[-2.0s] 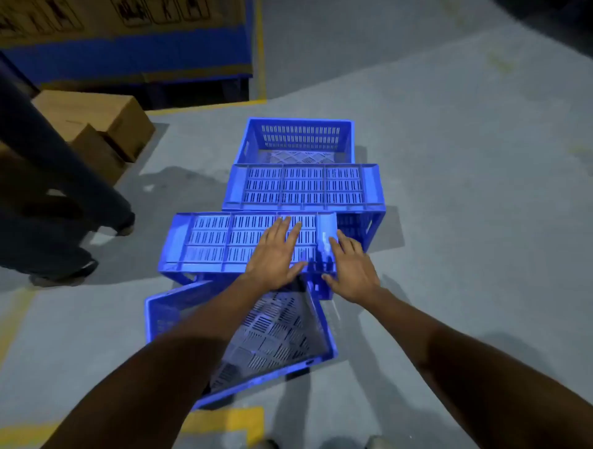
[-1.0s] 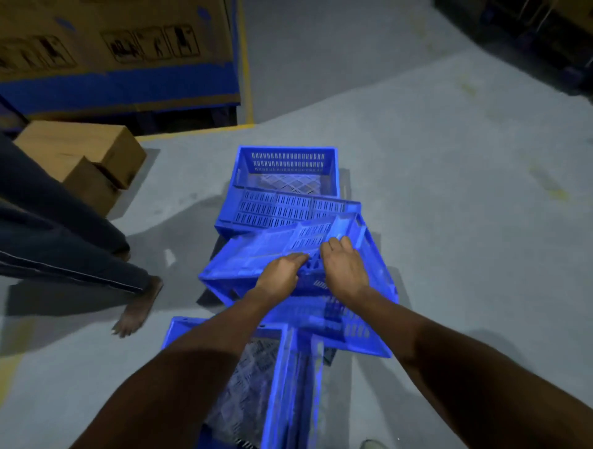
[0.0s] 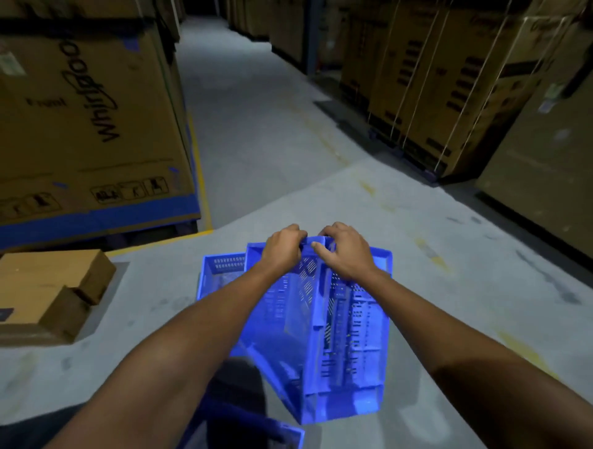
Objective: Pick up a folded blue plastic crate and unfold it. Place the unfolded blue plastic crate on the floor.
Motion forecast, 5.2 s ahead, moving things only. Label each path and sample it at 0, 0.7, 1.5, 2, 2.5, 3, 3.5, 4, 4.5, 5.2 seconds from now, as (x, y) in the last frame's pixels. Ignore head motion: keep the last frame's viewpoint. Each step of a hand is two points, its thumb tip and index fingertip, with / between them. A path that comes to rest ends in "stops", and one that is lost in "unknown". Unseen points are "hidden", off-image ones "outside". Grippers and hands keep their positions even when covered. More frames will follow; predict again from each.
blue plastic crate: (315, 329) (271, 313) (318, 323) (455, 246) (524, 237) (490, 170) (486, 150) (541, 150) (568, 148) (547, 183)
left hand: (296, 246)/(299, 245) (311, 182)/(309, 182) (386, 205)/(371, 206) (490, 137)/(482, 153) (497, 122)/(477, 130) (503, 95)/(475, 109) (530, 120)/(501, 132) (590, 124)/(554, 135) (583, 159)/(587, 143) (549, 195)/(551, 190)
right hand: (315, 244)/(320, 241) (315, 202)/(318, 175) (389, 216)/(402, 231) (482, 197)/(484, 181) (531, 163)/(543, 189) (511, 139)/(523, 147) (527, 136)/(548, 148) outside outside (563, 208)/(569, 203)

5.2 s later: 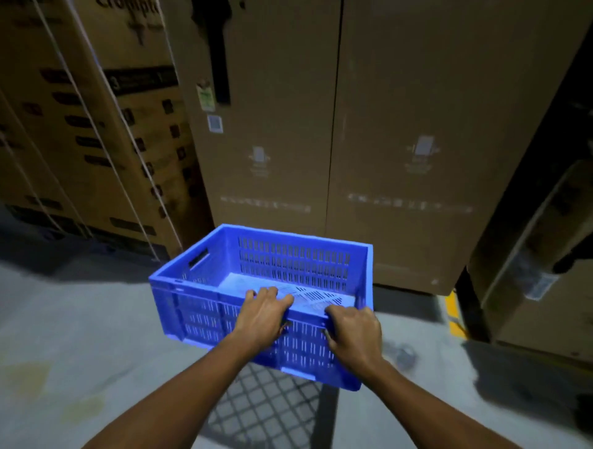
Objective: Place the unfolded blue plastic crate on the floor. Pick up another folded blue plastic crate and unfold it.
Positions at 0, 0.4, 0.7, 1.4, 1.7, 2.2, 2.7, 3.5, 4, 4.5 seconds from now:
blue plastic crate: (269, 298) (291, 328) (297, 339) (299, 337) (300, 338) (289, 345) stops
left hand: (289, 319)/(286, 301) (303, 349)/(304, 340) (307, 362)/(309, 354) (318, 359)/(311, 354) (318, 362)/(310, 350) (310, 306)/(300, 283) (268, 180)/(245, 137) unknown
right hand: (329, 341)/(332, 327) (331, 357)/(333, 351) (336, 375)/(337, 370) (337, 369)/(337, 367) (335, 371)/(336, 366) (323, 324)/(335, 294) (347, 199)/(394, 126) unknown

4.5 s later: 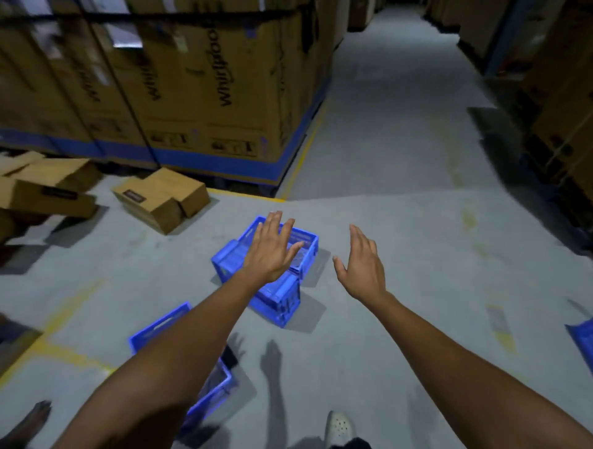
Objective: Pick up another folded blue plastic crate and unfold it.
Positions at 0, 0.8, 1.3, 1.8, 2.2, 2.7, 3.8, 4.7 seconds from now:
blue plastic crate: (259, 287) (259, 287) (259, 287) (259, 287) (259, 287) (257, 288) (273, 220) (306, 177)
left hand: (300, 240)/(288, 222) (255, 216)/(246, 207) (249, 233)/(243, 228) (255, 257)/(250, 246) (264, 279)/(259, 267) (258, 285)/(241, 279) (271, 186)/(272, 193) (340, 157)/(345, 153)
right hand: (338, 258)/(354, 227) (288, 226)/(299, 203) (276, 240)/(287, 220) (270, 261)/(279, 243) (269, 283)/(278, 266) (276, 299)/(272, 286) (314, 198)/(323, 178) (338, 150)/(372, 165)

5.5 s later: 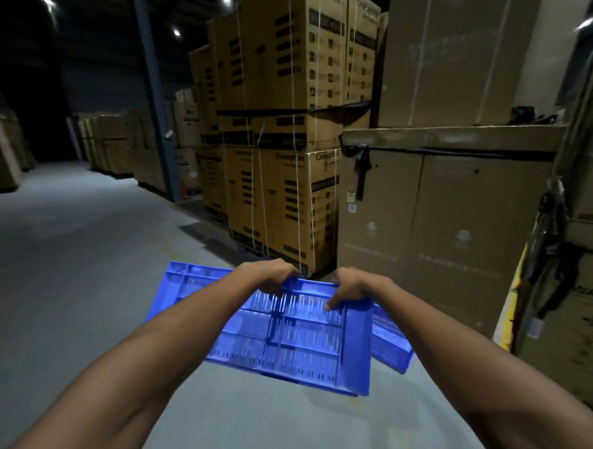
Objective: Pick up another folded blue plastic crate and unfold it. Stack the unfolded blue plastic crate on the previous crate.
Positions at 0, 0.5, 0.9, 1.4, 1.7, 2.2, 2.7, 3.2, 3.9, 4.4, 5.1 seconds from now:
blue plastic crate: (264, 326) (306, 274) (316, 243) (340, 233) (341, 245) (333, 279) (330, 289) (337, 292) (356, 300) (371, 307) (380, 312)
left hand: (282, 293)/(295, 279) (319, 248)/(330, 241) (322, 224)/(330, 220) (343, 228)/(349, 222) (349, 250)/(353, 243) (339, 284)/(341, 282) (335, 295)/(339, 294) (342, 297)/(346, 297) (360, 307)/(365, 306) (383, 316)/(381, 315) (393, 319)/(396, 316)
right hand: (323, 311)/(331, 298) (350, 266)/(360, 254) (345, 235)/(354, 228) (362, 234)/(368, 230) (361, 250)/(364, 247) (348, 288)/(351, 287) (345, 300)/(348, 298) (353, 302)/(355, 301) (373, 313)/(376, 311) (384, 314)/(393, 322) (393, 319)/(403, 327)

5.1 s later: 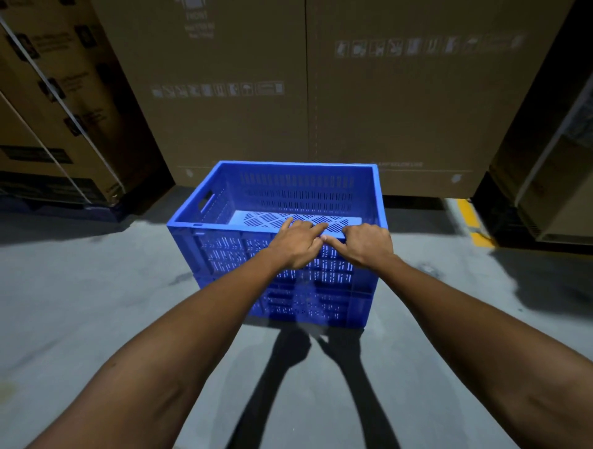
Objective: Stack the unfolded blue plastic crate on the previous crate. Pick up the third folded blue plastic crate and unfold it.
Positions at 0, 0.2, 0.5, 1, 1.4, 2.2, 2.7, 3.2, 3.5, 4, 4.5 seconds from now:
left hand: (320, 235)/(323, 222) (312, 234)/(309, 215) (313, 237)/(308, 213) (266, 150)/(266, 113) unknown
right hand: (323, 236)/(351, 246) (325, 238)/(347, 236) (336, 241)/(342, 223) (305, 169)/(328, 126) unknown

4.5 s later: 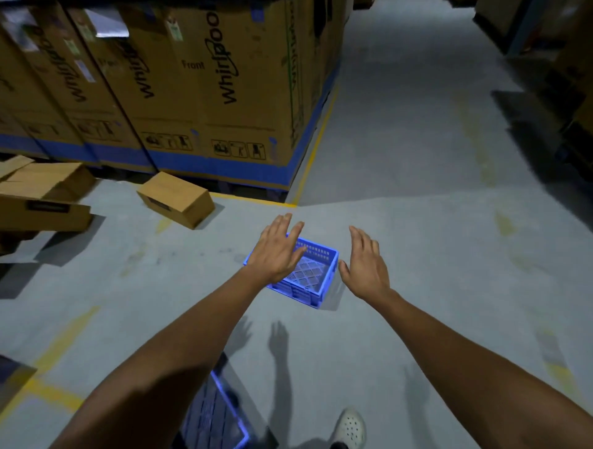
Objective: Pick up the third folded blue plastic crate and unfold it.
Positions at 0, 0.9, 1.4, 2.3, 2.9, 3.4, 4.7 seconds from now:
blue plastic crate: (298, 271) (298, 271) (292, 271) (313, 239) (334, 179) (409, 163) outside
left hand: (303, 246)/(299, 222) (299, 278)/(297, 265) (295, 291)/(295, 276) (314, 248)/(318, 221) (372, 157)/(363, 148) (472, 138)/(462, 128) outside
right hand: (342, 261)/(354, 229) (304, 286)/(308, 268) (306, 291)/(308, 289) (339, 239)/(343, 234) (382, 149)/(394, 135) (489, 134)/(510, 122) outside

